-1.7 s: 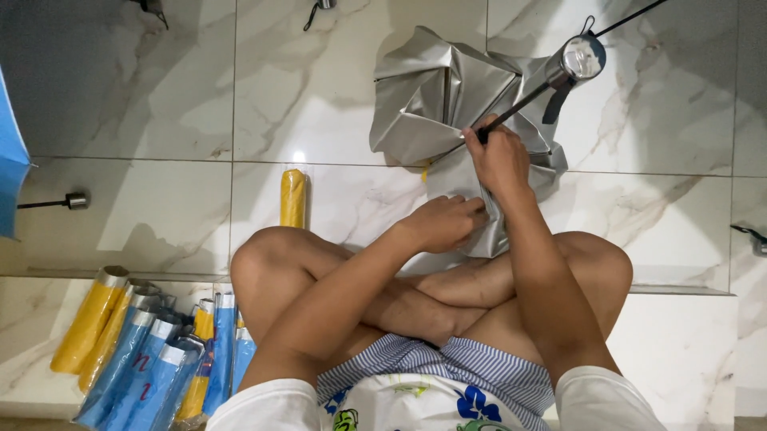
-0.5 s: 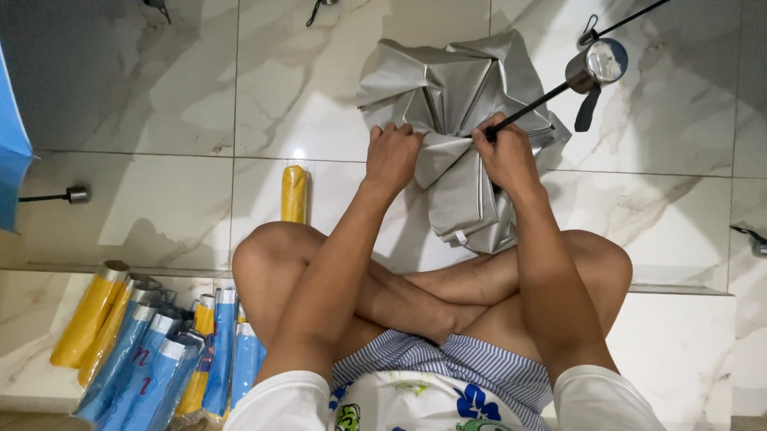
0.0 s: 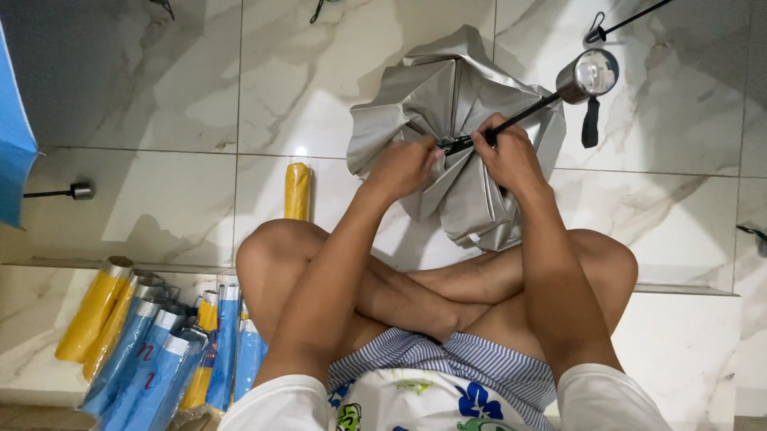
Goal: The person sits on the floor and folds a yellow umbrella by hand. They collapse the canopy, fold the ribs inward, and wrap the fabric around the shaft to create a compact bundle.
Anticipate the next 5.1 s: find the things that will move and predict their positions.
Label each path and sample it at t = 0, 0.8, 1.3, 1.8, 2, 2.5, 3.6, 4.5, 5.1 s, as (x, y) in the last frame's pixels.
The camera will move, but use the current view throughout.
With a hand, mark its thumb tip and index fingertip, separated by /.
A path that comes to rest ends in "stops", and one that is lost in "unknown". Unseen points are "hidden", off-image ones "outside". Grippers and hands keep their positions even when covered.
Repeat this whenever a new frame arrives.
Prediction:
yellow and silver folding umbrella: (461, 129) (456, 129) (462, 127) (461, 127) (461, 127) (472, 125) (478, 124) (462, 124) (467, 125)
left hand: (435, 158)/(429, 157) (413, 127)/(413, 128) (401, 112)/(391, 112) (408, 136)/(392, 114) (404, 140)/(397, 116) (437, 164)/(441, 126) (442, 187)/(453, 175) (425, 140)/(432, 134) (411, 150)/(413, 139)
right hand: (475, 134)/(482, 132) (471, 145)/(474, 142) (475, 140)/(478, 139) (474, 140)/(478, 137) (473, 139)/(478, 137) (469, 137)/(475, 133) (480, 122)/(485, 126) (470, 136)/(475, 136) (489, 123)/(491, 125)

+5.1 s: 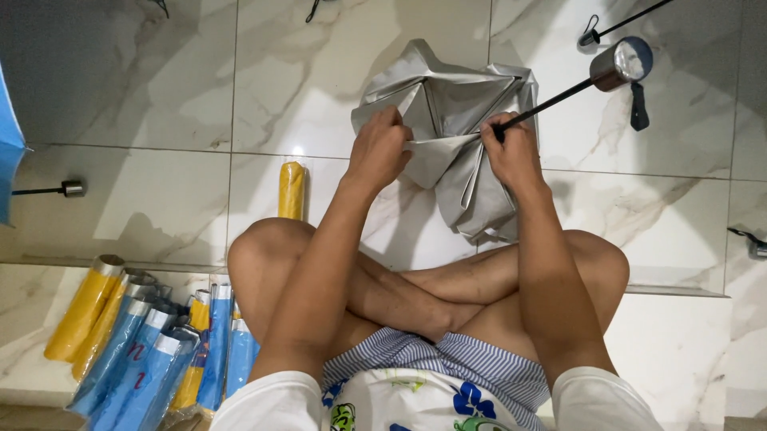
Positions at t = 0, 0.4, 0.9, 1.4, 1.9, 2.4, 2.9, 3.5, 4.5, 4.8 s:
yellow and silver folding umbrella: (461, 127) (460, 123) (456, 128) (455, 136) (457, 135) (463, 135) (472, 131) (472, 123) (490, 121) (512, 103)
left hand: (406, 152)/(408, 141) (407, 132)/(414, 129) (408, 158)/(411, 156) (426, 142)/(403, 146) (404, 148)/(406, 123) (421, 173)/(435, 139) (443, 193)/(450, 179) (461, 206)/(465, 187) (423, 143)/(413, 145) (447, 157)/(435, 143)
right hand: (484, 126)/(486, 128) (473, 133)/(477, 134) (471, 135)/(474, 135) (459, 143)/(463, 142) (461, 143)/(464, 142) (463, 138)/(470, 139) (460, 136)/(464, 133) (459, 133)/(478, 139) (527, 111)/(521, 127) (568, 109)/(558, 131)

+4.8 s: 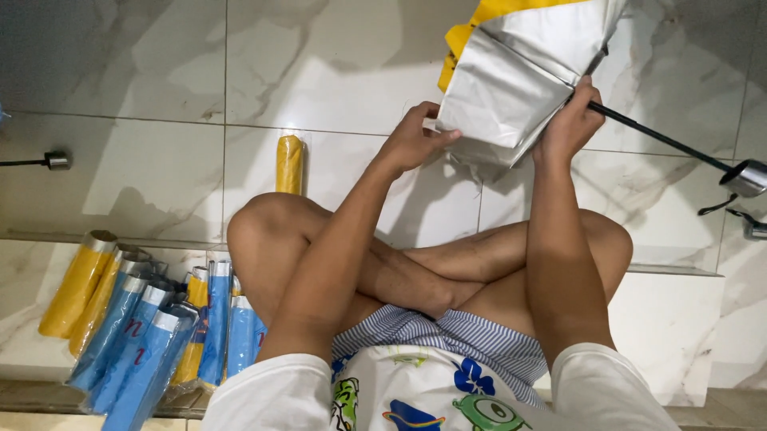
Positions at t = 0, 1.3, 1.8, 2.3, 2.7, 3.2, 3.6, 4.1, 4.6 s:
yellow and silver folding umbrella: (527, 74) (539, 69) (541, 74) (518, 84) (506, 82) (501, 84) (498, 81) (496, 88) (486, 89)
left hand: (456, 132)/(443, 117) (457, 104)/(445, 119) (450, 87)/(441, 82) (444, 66)/(426, 30) (426, 67)/(425, 18) (424, 72)/(424, 39) (423, 76)/(417, 43) (415, 61)/(417, 53) (405, 51)/(402, 48)
right hand: (586, 81)/(574, 105) (596, 85)/(573, 78) (602, 79)/(574, 69) (586, 79)/(560, 82) (580, 81)/(556, 74) (571, 85)/(558, 102) (562, 86)/(558, 104) (555, 88)/(555, 106) (545, 87)/(547, 110)

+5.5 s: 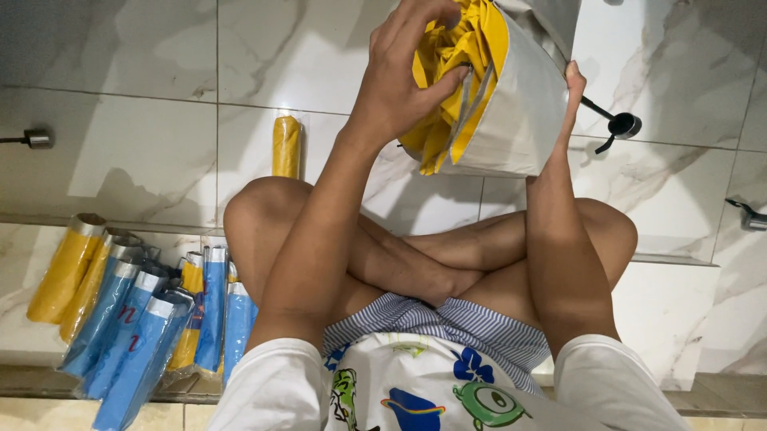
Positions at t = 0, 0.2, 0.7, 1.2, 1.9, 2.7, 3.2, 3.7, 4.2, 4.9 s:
yellow and silver folding umbrella: (501, 84) (501, 82) (502, 71) (509, 66) (507, 80) (489, 116) (485, 116) (488, 115) (475, 124) (487, 136)
left hand: (461, 69)/(457, 23) (455, 69)/(449, 27) (442, 52)/(438, 24) (440, 61)/(438, 38) (385, 78)/(410, 48) (413, 106)/(416, 104) (430, 124)/(445, 108) (441, 109)/(419, 106) (414, 102)/(433, 65) (443, 150)/(475, 132)
right hand: (559, 60)/(546, 63) (561, 60)/(544, 59) (575, 66)/(544, 54) (581, 70)/(560, 58) (557, 75)/(565, 91) (488, 132)/(499, 131) (485, 132)/(491, 126) (488, 132)/(492, 126) (474, 141)/(473, 134) (475, 136)/(477, 109)

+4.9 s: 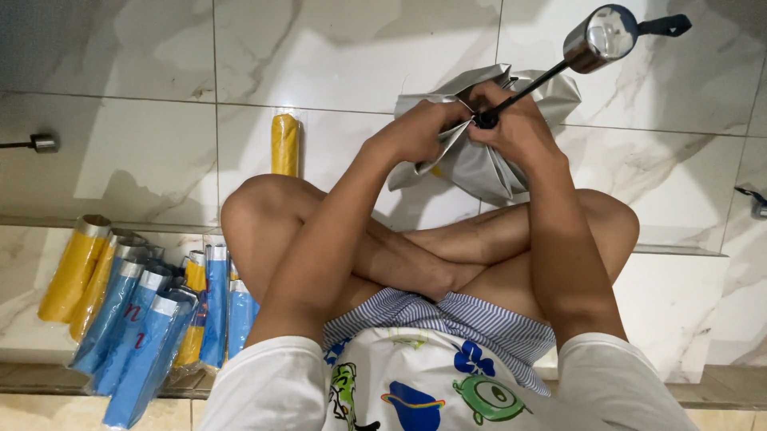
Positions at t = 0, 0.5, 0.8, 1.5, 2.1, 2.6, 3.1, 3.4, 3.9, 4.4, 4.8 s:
yellow and silver folding umbrella: (482, 129) (481, 131) (480, 130) (480, 128) (491, 115) (484, 117) (495, 112) (491, 112) (477, 123) stops
left hand: (438, 144)/(470, 126) (435, 156)/(467, 129) (453, 149)/(465, 126) (463, 158)/(478, 141) (448, 118)/(438, 135) (453, 111)/(467, 95) (403, 92)/(413, 92) (443, 94)/(419, 99) (421, 103)/(443, 96) (440, 127)/(443, 134) (429, 149)/(457, 127)
right hand: (471, 130)/(472, 102) (465, 127)/(471, 111) (463, 128)/(470, 114) (466, 111)/(473, 107) (495, 94)/(498, 94) (475, 111)/(477, 105) (487, 109)/(488, 109) (483, 114)/(484, 113) (461, 127)/(464, 131) (459, 116)/(471, 109) (455, 111)/(477, 113)

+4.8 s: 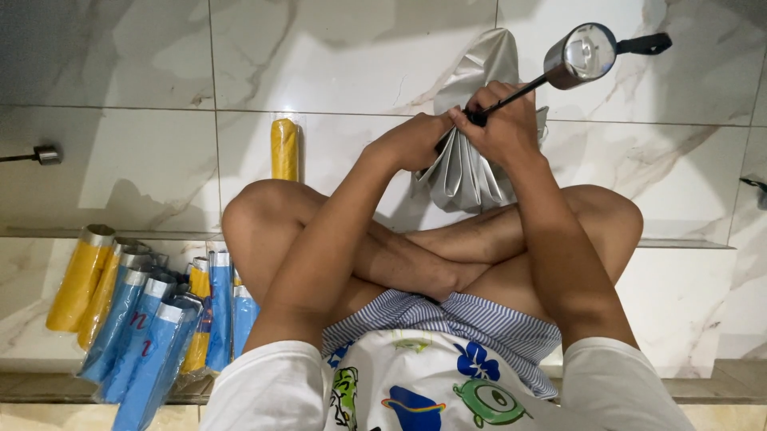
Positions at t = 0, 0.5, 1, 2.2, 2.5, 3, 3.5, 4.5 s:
yellow and silver folding umbrella: (477, 126) (491, 119) (494, 116) (499, 116) (498, 117) (491, 102) (487, 110) (482, 106)
left hand: (427, 149)/(454, 126) (394, 140)/(432, 116) (407, 130)/(431, 137) (414, 126)/(407, 134) (453, 171)/(457, 169) (485, 180)/(494, 184) (455, 125)/(472, 115) (429, 110)/(436, 109)
right hand: (452, 110)/(474, 112) (476, 102)/(490, 114) (488, 95)/(503, 110) (496, 87)/(505, 96) (491, 87)/(502, 95) (471, 97)/(483, 98) (464, 116)/(478, 118) (475, 113)/(485, 116)

